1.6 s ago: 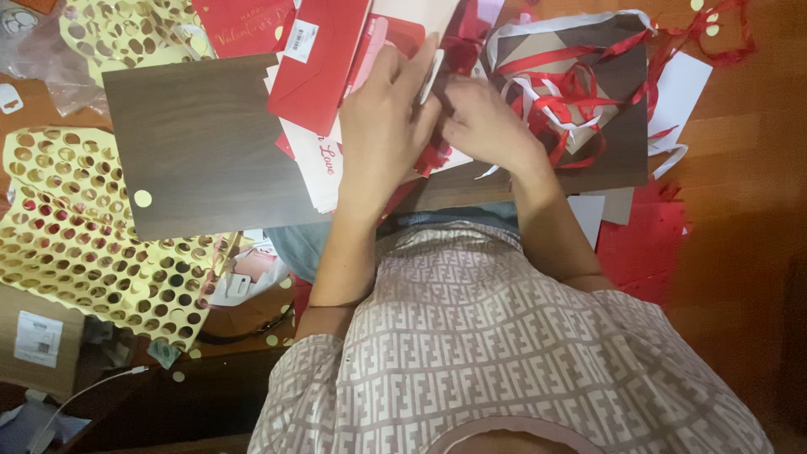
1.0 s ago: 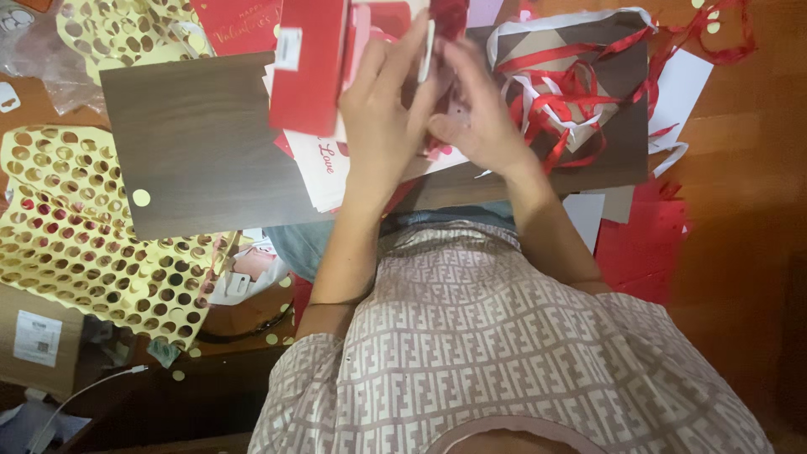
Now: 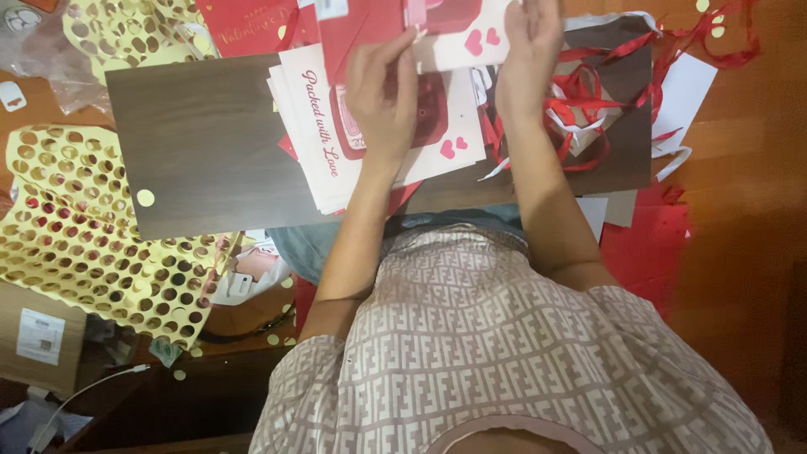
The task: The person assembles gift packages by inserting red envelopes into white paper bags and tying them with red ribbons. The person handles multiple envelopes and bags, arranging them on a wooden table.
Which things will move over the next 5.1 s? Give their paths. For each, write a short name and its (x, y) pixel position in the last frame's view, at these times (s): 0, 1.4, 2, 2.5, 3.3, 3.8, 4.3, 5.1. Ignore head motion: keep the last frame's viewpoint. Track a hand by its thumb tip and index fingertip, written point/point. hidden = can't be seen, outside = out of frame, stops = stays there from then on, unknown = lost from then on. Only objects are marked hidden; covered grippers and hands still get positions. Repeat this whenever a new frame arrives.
white gift bag with pink suitcase print and red base: (410, 28) outside stops
white gift bag with pink suitcase print and red base: (376, 120) (376, 120) (376, 120) (376, 120) (376, 120) (376, 120) (376, 120) (387, 105)
red ribbon: hidden hidden hidden hidden hidden (509, 76) (455, 94) (467, 90)
left hand: (407, 54)/(408, 31) (455, 101)/(443, 42) (456, 90)/(443, 55) (461, 98)/(455, 63) (464, 107)/(466, 78) (460, 104)/(464, 78) (458, 107)/(464, 67) (460, 94)/(466, 80)
right hand: (513, 9)/outside (471, 54)/(472, 25) (483, 80)/(481, 68) (498, 117)/(497, 107) (479, 89)/(473, 71) (497, 65)/(498, 61) (456, 93)/(458, 84) (462, 95)/(469, 91)

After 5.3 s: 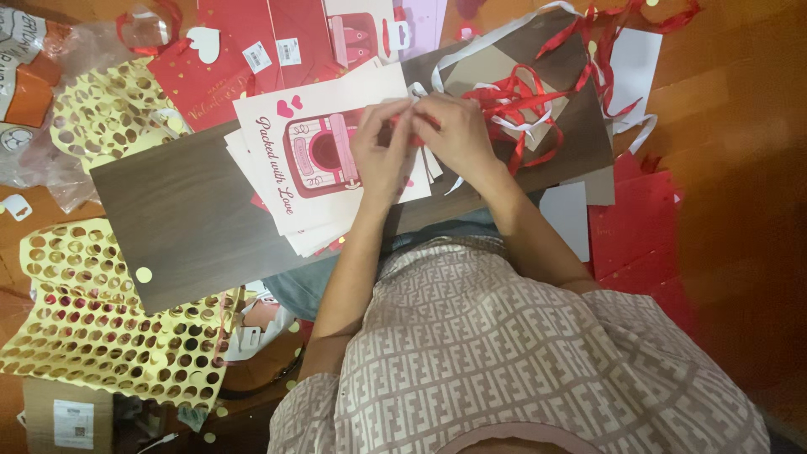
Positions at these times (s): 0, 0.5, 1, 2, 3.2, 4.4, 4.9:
white gift bag with pink suitcase print and red base: (333, 148) (330, 144) (330, 144) (323, 151) (327, 144) (319, 138) (334, 139)
red ribbon: (415, 113) (399, 95) (397, 103) (381, 107) (391, 123) (376, 136) (357, 141)
left hand: (408, 116)/(407, 103) (368, 110)/(364, 97) (381, 106)/(354, 83) (376, 131)/(358, 108) (366, 125)/(360, 101) (382, 151)/(386, 144) (296, 144)/(303, 139)
right hand: (412, 120)/(415, 111) (446, 87)/(437, 79) (430, 103)/(423, 76) (392, 114)/(384, 102) (392, 124)/(386, 117) (391, 143)/(402, 126) (407, 125)/(412, 119)

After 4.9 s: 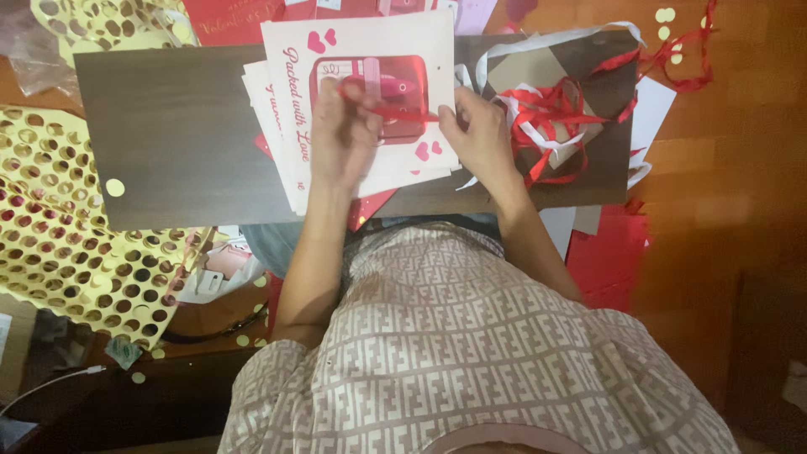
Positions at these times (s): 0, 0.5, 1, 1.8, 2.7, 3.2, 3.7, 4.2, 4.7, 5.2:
white gift bag with pink suitcase print and red base: (363, 103) (367, 99) (374, 101) (367, 101) (374, 101) (370, 100) (370, 97) (359, 92) (362, 98) (378, 93)
red ribbon: (393, 111) (385, 112) (400, 101) (418, 136) (427, 130) (443, 96) (473, 79) (428, 84) (448, 74) (474, 60)
left hand: (330, 96)/(338, 93) (284, 62)/(287, 46) (337, 16)/(337, 25) (427, 64)/(424, 47) (406, 43)/(417, 48) (418, 58)/(424, 58) (462, 105)/(441, 53) (433, 101)/(419, 34) (415, 101)/(417, 33) (408, 133)/(406, 104)
right hand: (443, 110)/(448, 106) (446, 108)/(453, 92) (455, 124)/(438, 129) (445, 79)/(443, 50) (461, 74)/(456, 71) (574, 30)/(566, 31) (556, 43)/(530, 56) (443, 119)/(446, 114) (473, 98)/(459, 93) (459, 94)/(473, 76)

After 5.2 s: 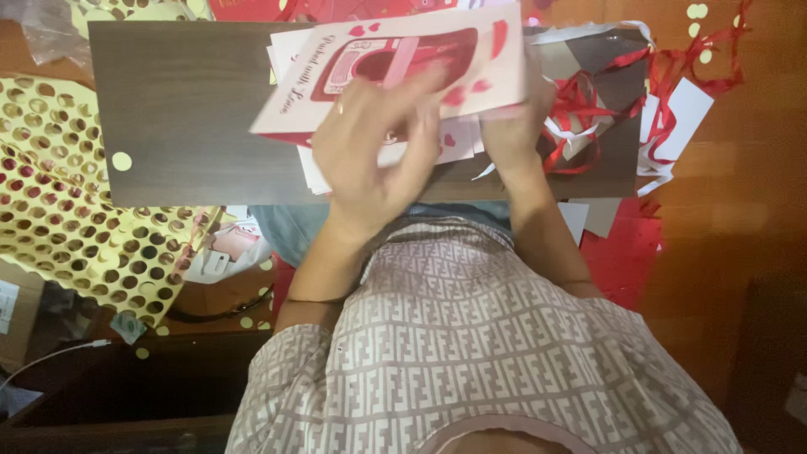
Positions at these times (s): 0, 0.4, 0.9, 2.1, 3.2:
white gift bag with pink suitcase print and red base: (397, 69) (390, 43) (372, 60) stops
red ribbon: hidden hidden hidden (512, 102) (454, 79)
left hand: (429, 108)/(430, 77) (462, 89)/(459, 77) (477, 82)/(442, 33) (440, 74)/(434, 54) (435, 66)/(430, 52)
right hand: (477, 76)/(492, 58) (475, 61)/(476, 46) (455, 92)/(449, 56) (511, 131)/(505, 119) (449, 79)/(454, 76)

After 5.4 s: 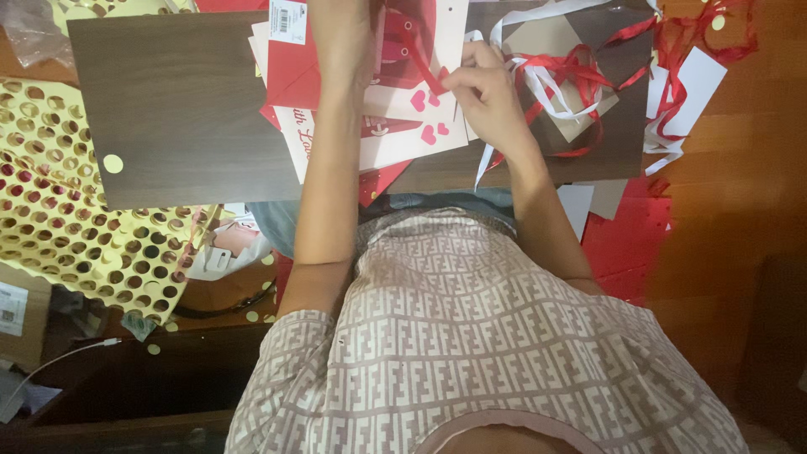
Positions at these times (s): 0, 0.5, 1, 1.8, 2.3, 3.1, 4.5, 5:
white gift bag with pink suitcase print and red base: (372, 44) (366, 48) (365, 49) (361, 53) (360, 56) (362, 54) (417, 8) hidden
red ribbon: (422, 61) (429, 82) (437, 80) (423, 86) (439, 51) hidden hidden hidden
right hand: (453, 85)/(443, 83) (453, 41)/(461, 0) (454, 42)/outside (469, 23)/(469, 19) outside/(561, 2) (451, 80)/(453, 75) (469, 6)/outside unknown

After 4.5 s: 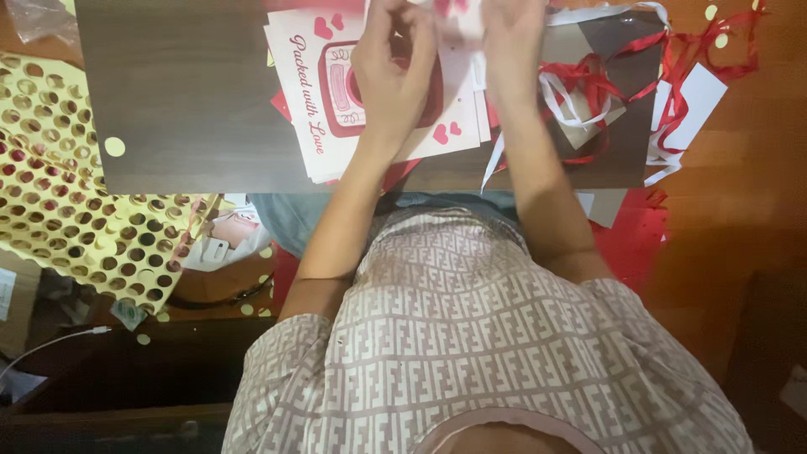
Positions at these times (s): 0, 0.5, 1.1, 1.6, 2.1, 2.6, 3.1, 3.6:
white gift bag with pink suitcase print and red base: (435, 10) hidden hidden hidden outside outside outside hidden
white gift bag with pink suitcase print and red base: (372, 88) (372, 88) (372, 88) (372, 88) (372, 88) (379, 78) (382, 77) (387, 45)
red ribbon: hidden hidden hidden hidden (513, 83) (500, 103) (489, 80) (488, 73)
left hand: (428, 23)/(420, 8) (473, 77)/(450, 13) (476, 96)/(463, 18) (480, 98)/(483, 44) (483, 99)/(485, 60) (475, 102)/(472, 55) (462, 91)/(457, 39) (443, 64)/(442, 37)

